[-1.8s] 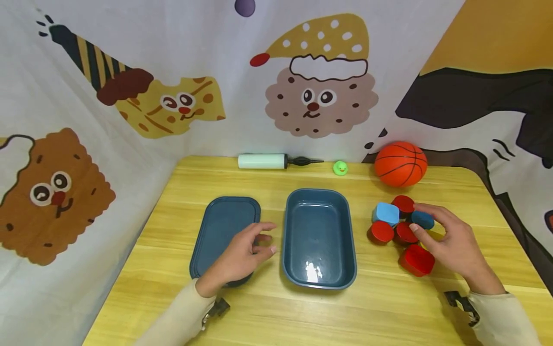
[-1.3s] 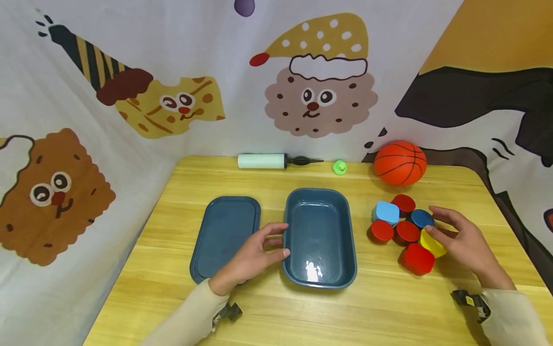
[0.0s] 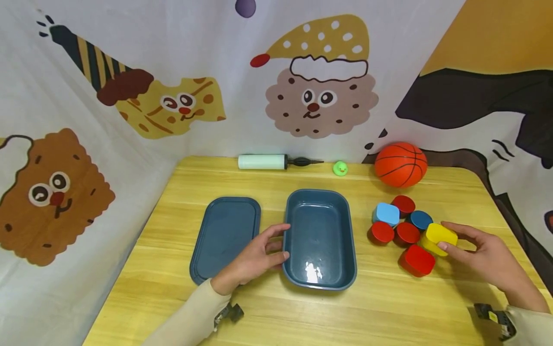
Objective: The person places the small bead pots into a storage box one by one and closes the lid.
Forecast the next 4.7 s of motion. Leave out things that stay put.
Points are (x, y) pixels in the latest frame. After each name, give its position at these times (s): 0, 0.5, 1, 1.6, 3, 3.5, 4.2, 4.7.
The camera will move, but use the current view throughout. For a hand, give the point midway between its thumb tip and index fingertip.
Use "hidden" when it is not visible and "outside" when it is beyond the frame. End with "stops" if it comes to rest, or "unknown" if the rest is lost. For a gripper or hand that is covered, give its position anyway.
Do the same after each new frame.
yellow square bead pot: (439, 239) (415, 224) (374, 215) (334, 228) (300, 266) stops
right hand: (444, 234) (418, 220) (377, 214) (334, 228) (297, 264) (332, 238) (399, 214) (421, 210)

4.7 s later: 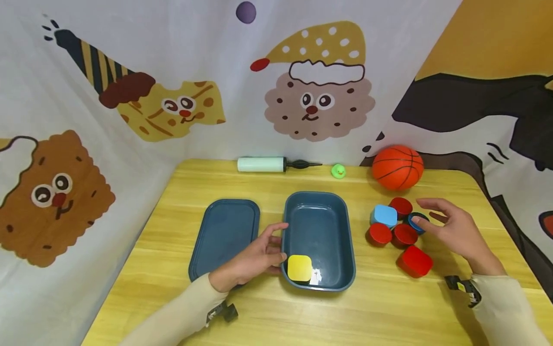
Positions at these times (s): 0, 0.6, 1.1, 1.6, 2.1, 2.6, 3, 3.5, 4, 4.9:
blue round bead pot: (417, 223) (418, 223) (420, 221) (418, 210) (382, 208) (350, 224) (338, 241) (328, 262) (324, 269) (325, 272)
right hand: (418, 211) (420, 221) (423, 219) (422, 207) (385, 206) (351, 225) (337, 243) (325, 268) (321, 274) (361, 241)

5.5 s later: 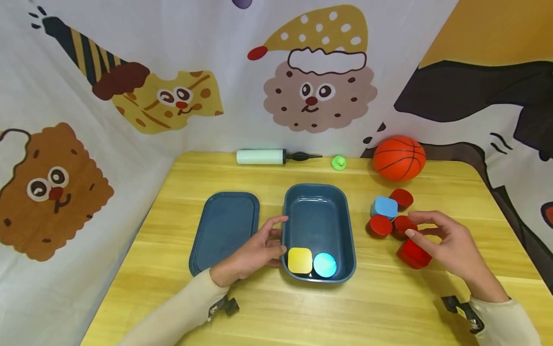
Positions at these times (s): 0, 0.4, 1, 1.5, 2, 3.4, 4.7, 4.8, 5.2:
red square bead pot: (415, 254) (415, 254) (418, 252) (419, 240) (384, 218) (298, 235) stops
right hand: (412, 226) (420, 241) (416, 253) (418, 241) (383, 216) (295, 237) (340, 216) (351, 213) (392, 210)

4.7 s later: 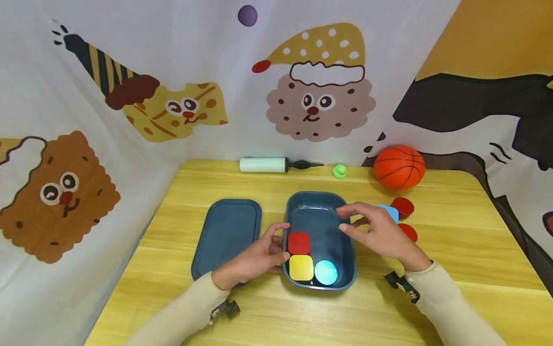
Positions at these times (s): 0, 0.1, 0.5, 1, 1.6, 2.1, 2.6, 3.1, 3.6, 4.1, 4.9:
red round bead pot: (409, 233) (409, 233) (409, 233) (409, 233) (404, 233) (412, 221) (379, 212) (339, 224) (325, 239) (321, 246) (322, 248)
right hand: (341, 222) (351, 219) (393, 217) (413, 229) (407, 233) (415, 223) (382, 213) (339, 225) (324, 243) (320, 251) (331, 232)

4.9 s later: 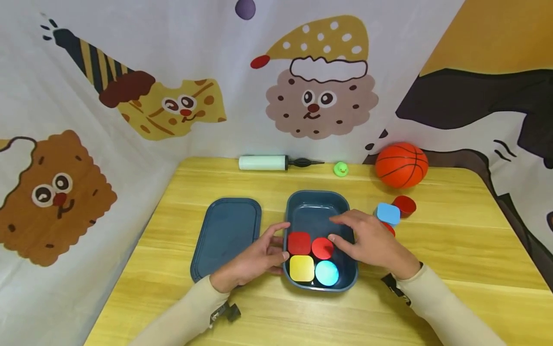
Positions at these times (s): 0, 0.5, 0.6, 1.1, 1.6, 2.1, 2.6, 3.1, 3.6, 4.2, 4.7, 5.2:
red round bead pot: (404, 206) (404, 206) (404, 206) (404, 206) (404, 206) (407, 205) (404, 199) (370, 194) (322, 203) (298, 220) stops
right hand: (332, 232) (367, 209) (375, 207) (398, 207) (408, 204) (414, 203) (408, 197) (372, 193) (323, 204) (300, 221) (300, 222) (326, 199)

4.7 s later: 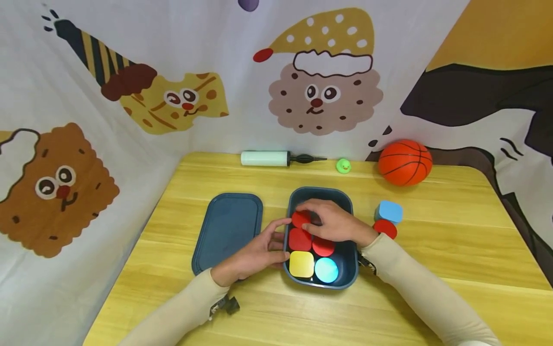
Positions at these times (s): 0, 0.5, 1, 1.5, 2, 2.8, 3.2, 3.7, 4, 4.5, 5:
light blue square bead pot: (390, 211) (390, 211) (390, 211) (390, 211) (387, 211) (383, 199) (361, 198) (336, 207) (327, 215) (322, 223) (323, 223)
right hand: (301, 218) (328, 196) (377, 191) (392, 204) (392, 212) (388, 198) (366, 198) (339, 208) (329, 217) (323, 224) (325, 221)

